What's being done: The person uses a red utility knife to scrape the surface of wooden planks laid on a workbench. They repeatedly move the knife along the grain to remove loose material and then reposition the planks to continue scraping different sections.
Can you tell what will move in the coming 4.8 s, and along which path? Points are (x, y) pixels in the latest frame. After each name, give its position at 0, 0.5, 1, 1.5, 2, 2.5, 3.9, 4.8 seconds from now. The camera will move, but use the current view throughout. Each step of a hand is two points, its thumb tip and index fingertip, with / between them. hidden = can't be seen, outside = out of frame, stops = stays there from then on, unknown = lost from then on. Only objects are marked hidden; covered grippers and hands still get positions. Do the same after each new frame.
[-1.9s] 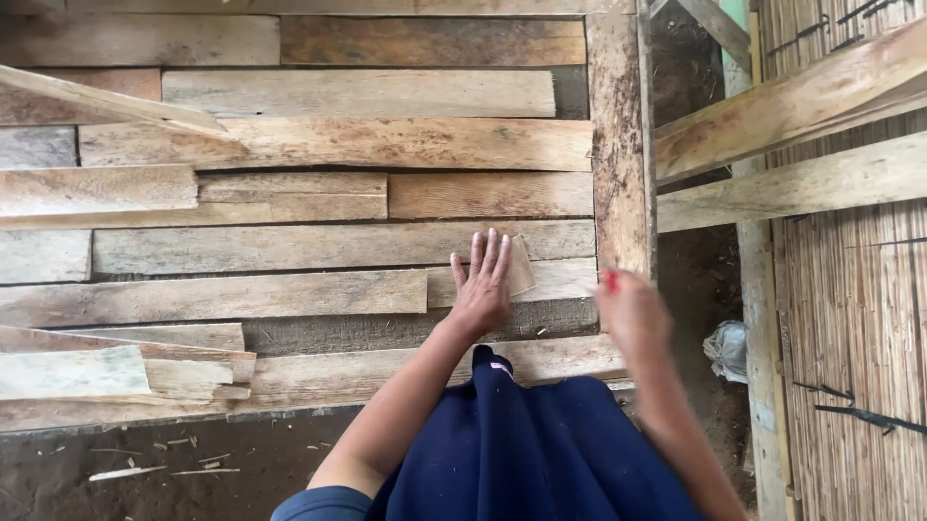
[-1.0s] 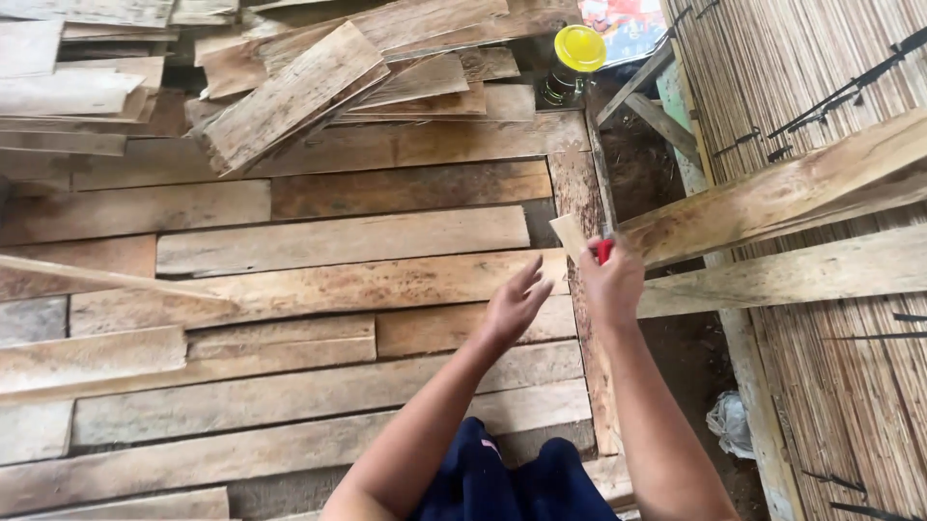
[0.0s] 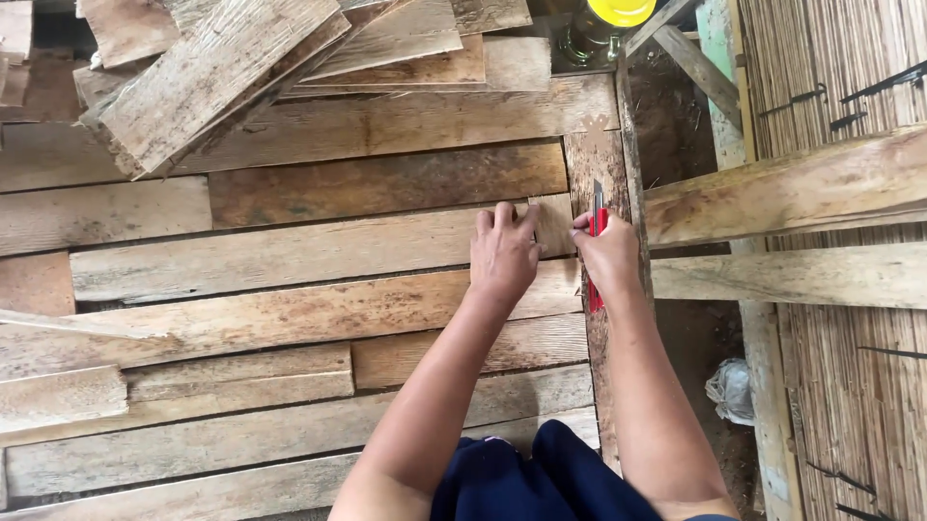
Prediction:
red utility knife: (597, 243) (586, 226) (618, 267) (639, 414) (629, 467) outside outside outside
left hand: (541, 251)/(535, 211) (541, 250)/(534, 211) (534, 245)/(532, 208) outside outside outside outside outside
right hand: (575, 236)/(577, 230) (568, 242)/(574, 224) (588, 267)/(594, 249) (632, 428)/(628, 419) (629, 481)/(631, 474) outside outside outside

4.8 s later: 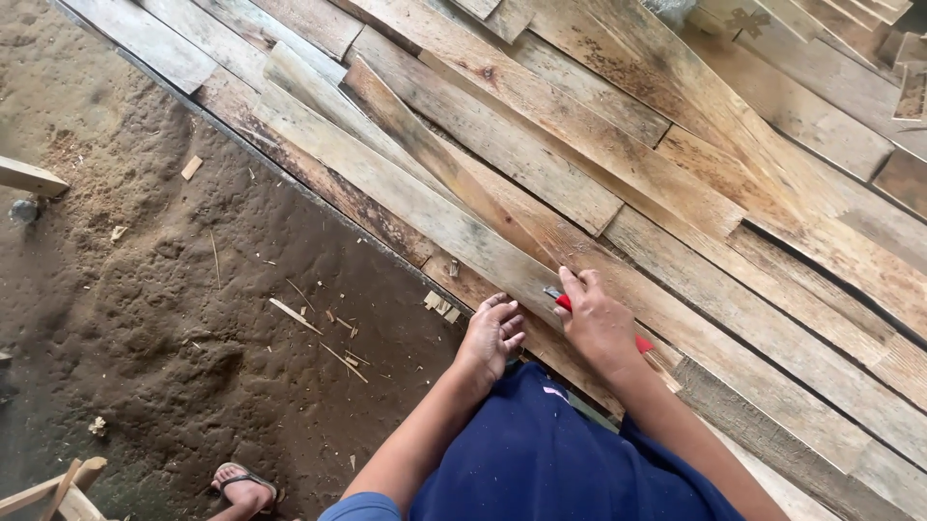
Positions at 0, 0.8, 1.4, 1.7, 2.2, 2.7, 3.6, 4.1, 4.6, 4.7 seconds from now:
red utility knife: (582, 311) (580, 302) (521, 164) (474, 10) outside outside (552, 68) (776, 360) (782, 440) (783, 443)
long grey-tan veneer strip: hidden outside outside outside outside outside (384, 27) (482, 153) (650, 346) (673, 360)
long whitish veneer strip: (406, 200) (422, 199) (384, 193) stops
left hand: (517, 301)/(506, 295) (514, 302)/(509, 287) (472, 194)/(472, 174) (433, 20)/(440, 23) (435, 3)/(444, 18) (438, 8)/(447, 18) (434, 2)/(449, 20) (676, 349)/(684, 331) (744, 401)/(745, 409) (744, 407)/(743, 420)
right hand: (559, 314)/(566, 273) (552, 304)/(561, 286) (520, 171)/(519, 173) (468, 18)/(475, 7) (451, 2)/outside (467, 18)/outside (559, 69)/(550, 34) (740, 335)/(743, 323) (754, 437)/(785, 386) (758, 437)/(783, 389)

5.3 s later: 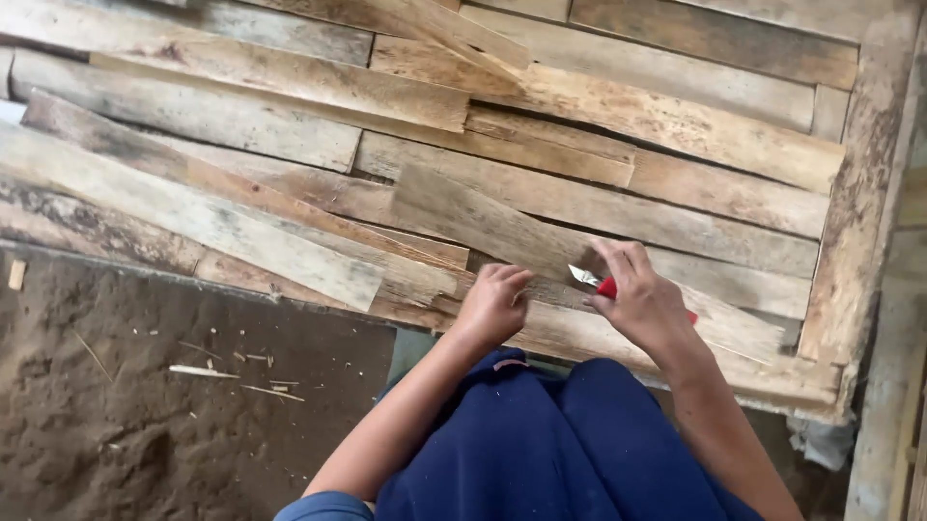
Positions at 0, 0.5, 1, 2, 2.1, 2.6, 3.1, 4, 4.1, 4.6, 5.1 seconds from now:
red utility knife: (614, 291) (665, 306) (667, 317) (686, 322) (688, 322) (693, 335) (784, 370) (738, 330) (738, 330) (732, 326) (779, 346)
long grey-tan veneer strip: (579, 260) (683, 296) (687, 311) (619, 307) (616, 307) (614, 312) (632, 312) (649, 312) (650, 314) (627, 314) (601, 311)
left hand: (527, 298)/(534, 279) (481, 310)/(486, 300) (459, 283)/(466, 263) (472, 282)/(472, 258) (473, 282)/(472, 257) (475, 287)/(472, 261) (506, 276)/(506, 257) (551, 307)/(523, 272) (550, 308)/(522, 272) (546, 306)/(526, 268) (608, 312)/(607, 268)
right hand: (593, 299)/(595, 244) (654, 320)/(648, 271) (655, 330)/(648, 285) (669, 324)/(677, 285) (670, 326)/(679, 288) (682, 331)/(693, 296) (781, 348)/(773, 341) (712, 347)/(731, 310) (711, 347)/(727, 309) (710, 341)/(726, 303) (771, 344)/(778, 334)

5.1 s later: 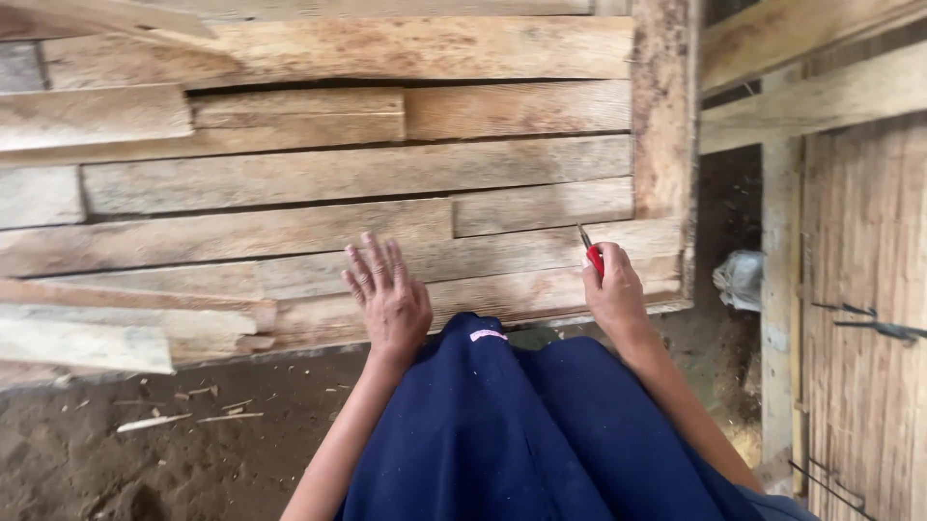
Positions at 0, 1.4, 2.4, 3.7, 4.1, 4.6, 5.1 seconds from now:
red utility knife: (595, 259) (644, 264) (648, 253) (650, 277) (647, 285) (679, 247) (691, 256)
left hand: (416, 282)/(391, 241) (627, 256)/(621, 214) (627, 257)/(622, 215) (623, 257)/(624, 215) (626, 257)/(627, 215) stops
right hand: (586, 260)/(594, 247) (638, 256)/(643, 256) (645, 252)/(649, 255) (650, 278)/(649, 282) (649, 290)/(649, 290) (668, 253)/(678, 240) (673, 244)/(674, 237)

